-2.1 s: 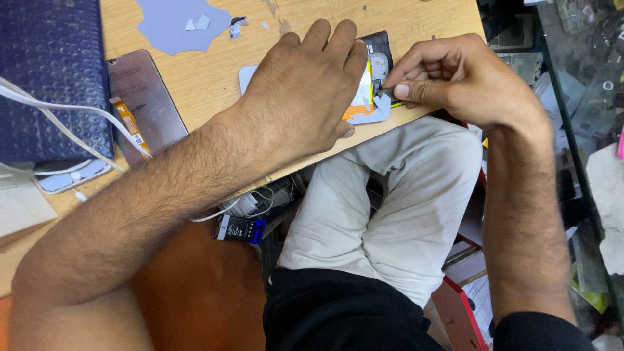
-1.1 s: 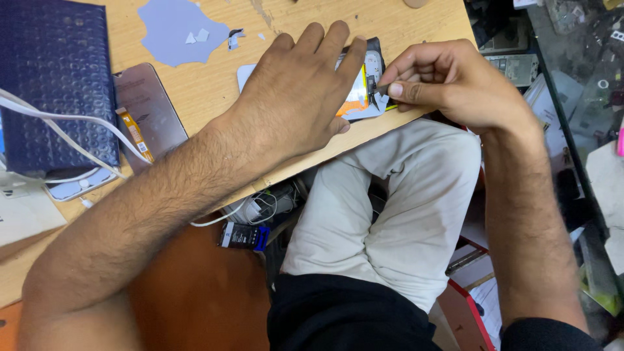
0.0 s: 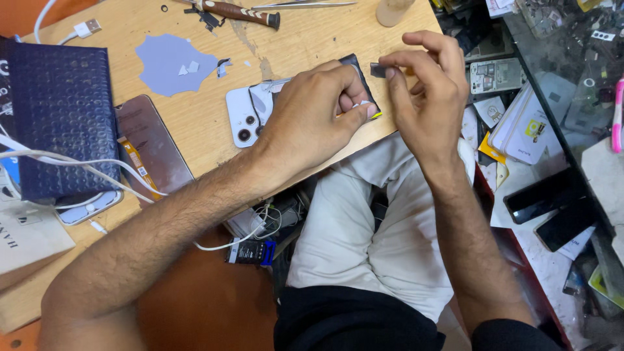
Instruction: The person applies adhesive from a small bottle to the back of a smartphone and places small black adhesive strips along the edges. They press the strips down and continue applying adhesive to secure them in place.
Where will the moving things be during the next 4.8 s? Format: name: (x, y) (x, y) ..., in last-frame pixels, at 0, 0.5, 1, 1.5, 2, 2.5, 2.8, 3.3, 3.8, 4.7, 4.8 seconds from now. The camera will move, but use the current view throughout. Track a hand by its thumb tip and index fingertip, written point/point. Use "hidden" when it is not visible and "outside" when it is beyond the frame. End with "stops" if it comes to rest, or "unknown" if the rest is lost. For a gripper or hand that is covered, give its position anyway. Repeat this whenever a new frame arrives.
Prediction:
light blue smartphone with broken back: (268, 107) (270, 108) (265, 107) (294, 109) (299, 107) (297, 105) (297, 106) (298, 104) (302, 107) (316, 119) (316, 120)
small squeeze bottle with green needle tip: (394, 10) (394, 10) (394, 10) (394, 10) (395, 13) (435, 100) (423, 98) (420, 91) (416, 91) (398, 97) (397, 103)
long thin strip of phone back panel: (362, 104) (367, 105) (362, 100) (357, 93) (361, 93) (357, 94) (357, 95) (358, 90) (352, 87) (347, 104) (346, 104)
left hand: (373, 111)/(354, 107) (372, 112)/(355, 110) (371, 106)/(355, 104) (365, 100)/(349, 101) (368, 102)/(351, 102) (368, 103)/(348, 103) (367, 103)/(347, 103) (366, 99)/(348, 102) (365, 94)/(350, 98) (353, 76)/(349, 89) (352, 74)/(345, 90)
right hand: (392, 73)/(389, 64) (366, 127)/(372, 97) (365, 126)/(372, 98) (365, 123)/(371, 95) (383, 23)/outside (440, 110)/(450, 87) (440, 103)/(433, 91) (447, 107)/(435, 89) (442, 106)/(429, 90) (428, 107)/(410, 93) (426, 107)/(410, 96)

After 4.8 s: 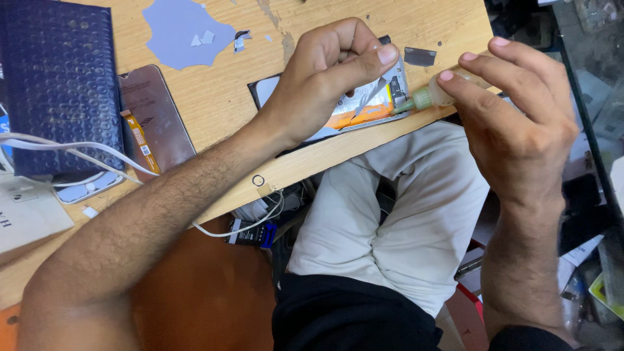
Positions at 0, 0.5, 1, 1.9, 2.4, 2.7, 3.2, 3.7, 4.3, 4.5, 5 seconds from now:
light blue smartphone with broken back: (341, 105) (340, 104) (343, 103) (343, 97) (342, 95) (341, 91) (342, 104) (346, 84) (353, 78) (354, 76) (350, 73)
small squeeze bottle with green needle tip: (439, 92) (413, 101) (409, 102) outside outside outside outside outside outside outside (441, 98)
long thin strip of phone back panel: (375, 90) (369, 84) (365, 70) (362, 66) (366, 77) (357, 75) (383, 42) (371, 52) hidden hidden hidden
left hand: (387, 56)/(375, 74) (382, 43)/(364, 65) (369, 25)/(358, 53) (370, 22)/(354, 55) (391, 41)/(371, 58) (389, 40)/(351, 42) (394, 55)/(366, 48) (333, 119)/(324, 86) (327, 127)/(328, 112) (329, 119)/(329, 108) (331, 116)/(326, 103)
right hand: (462, 97)/(447, 84) (432, 100)/(418, 91) (435, 97)/(421, 90) (418, 83)/(435, 71) (367, 120)/(372, 107) (369, 120)/(373, 107) (370, 117)/(379, 94) (359, 82)/(365, 76) outside (439, 26)/outside (426, 108)/(456, 72)

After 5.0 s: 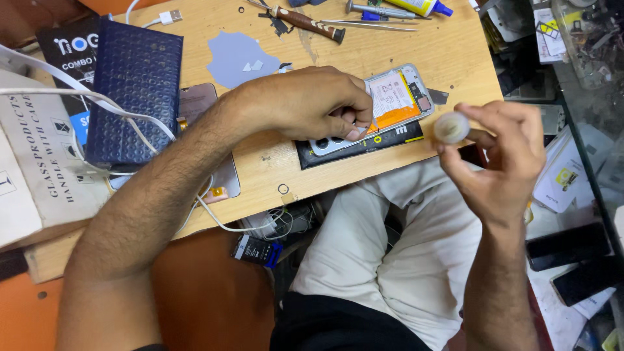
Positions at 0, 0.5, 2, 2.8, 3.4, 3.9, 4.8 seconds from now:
light blue smartphone with broken back: (375, 105) (376, 105) (381, 104) (376, 105) (363, 109) (379, 100) (375, 104)
small squeeze bottle with green needle tip: (451, 128) (426, 124) (473, 49) (454, 47) stops
left hand: (355, 140)/(353, 129) (357, 135)/(355, 125) (360, 138)/(357, 126) (360, 139)/(355, 128) (357, 49)/(345, 63) (353, 150)/(357, 126) (358, 143)/(362, 130)
right hand: (440, 139)/(466, 110) (441, 122)/(436, 106) (458, 60)/(499, 30) (389, 135)/(394, 126) (381, 138)/(383, 121) (372, 135)/(370, 124) (366, 141)/(375, 121)

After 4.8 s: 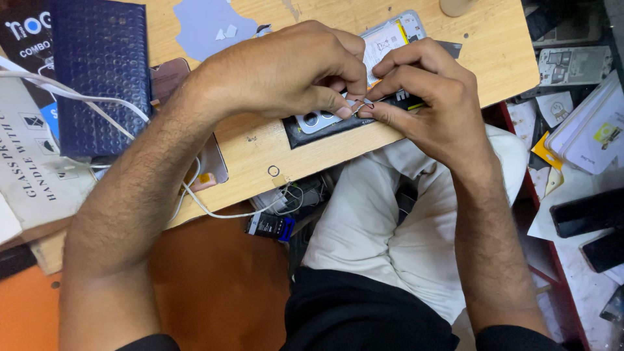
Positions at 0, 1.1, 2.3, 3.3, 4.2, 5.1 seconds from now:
light blue smartphone with broken back: (371, 70) (383, 69) (381, 47) (381, 53) (373, 51) (359, 42)
small squeeze bottle with green needle tip: (455, 6) (455, 6) (455, 6) (455, 6) hidden (502, 65)
small dark flat blade strip: (451, 49) (461, 73) (387, 97) (398, 99) (399, 100) (420, 81)
left hand: (353, 117)/(357, 101) (369, 113)/(363, 97) (379, 85)/(371, 80) (362, 144)/(379, 67) (370, 139)/(367, 65) (376, 138)/(365, 58)
right hand: (364, 114)/(372, 90) (466, 83)/(480, 73) (390, 105)/(394, 96) (402, 113)/(406, 101) (404, 112)/(407, 105) (467, 88)/(516, 35)

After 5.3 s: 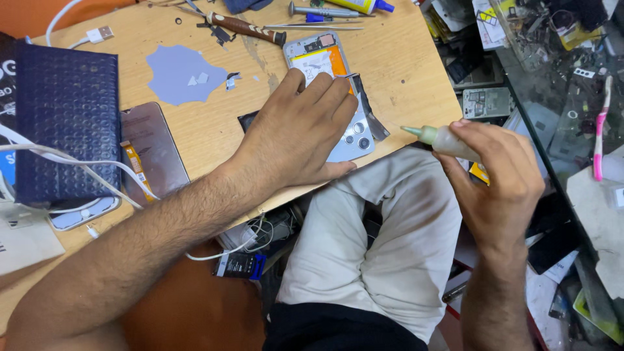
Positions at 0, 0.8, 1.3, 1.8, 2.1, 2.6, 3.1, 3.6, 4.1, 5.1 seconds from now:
small squeeze bottle with green needle tip: (450, 142) (442, 136) (446, 143) (444, 149) (447, 154) (411, 49) (407, 58) stops
small dark flat blade strip: (378, 130) (378, 130) (378, 130) (378, 130) (378, 130) (378, 130) (382, 109) (381, 111) (387, 120) (385, 118)
left hand: (348, 166)/(336, 101) (346, 169)/(334, 104) (341, 181)/(331, 108) (339, 177)/(334, 100) (340, 177)/(334, 97) (348, 181)/(333, 100) (343, 178)/(336, 108) stops
right hand: (435, 149)/(456, 122) (447, 145)/(446, 122) (445, 151)/(454, 130) (438, 152)/(449, 135) (446, 164)/(455, 141) (397, 61)/(433, 35) (396, 106)/(404, 99) (385, 116)/(381, 107) (390, 127)/(388, 118) (388, 120)/(386, 113)

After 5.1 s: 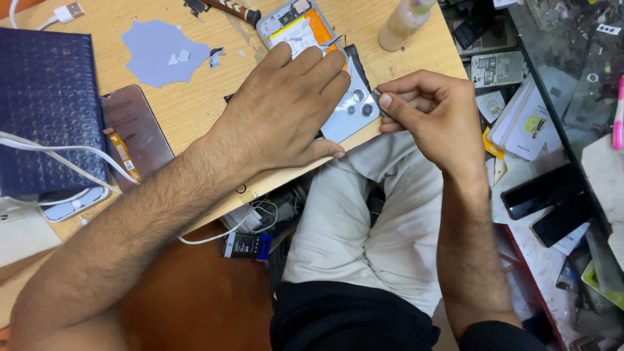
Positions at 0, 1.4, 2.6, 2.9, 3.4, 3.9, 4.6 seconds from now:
small dark flat blade strip: (377, 95) (374, 95) (393, 94) hidden hidden hidden hidden
small light blue back panel chip: hidden hidden hidden (375, 104) (380, 104) (390, 103) (420, 103)
left hand: (337, 158)/(327, 87) (338, 160)/(331, 79) (336, 159)/(332, 78) (337, 158)/(333, 80) (334, 157)/(331, 83) (336, 152)/(333, 82) (339, 144)/(334, 82)
right hand: (384, 97)/(382, 88) (378, 103)/(383, 87) (409, 99)/(405, 88) (381, 111)/(379, 96) (383, 107)/(388, 103) (386, 108)/(388, 103) (421, 109)/(413, 109)

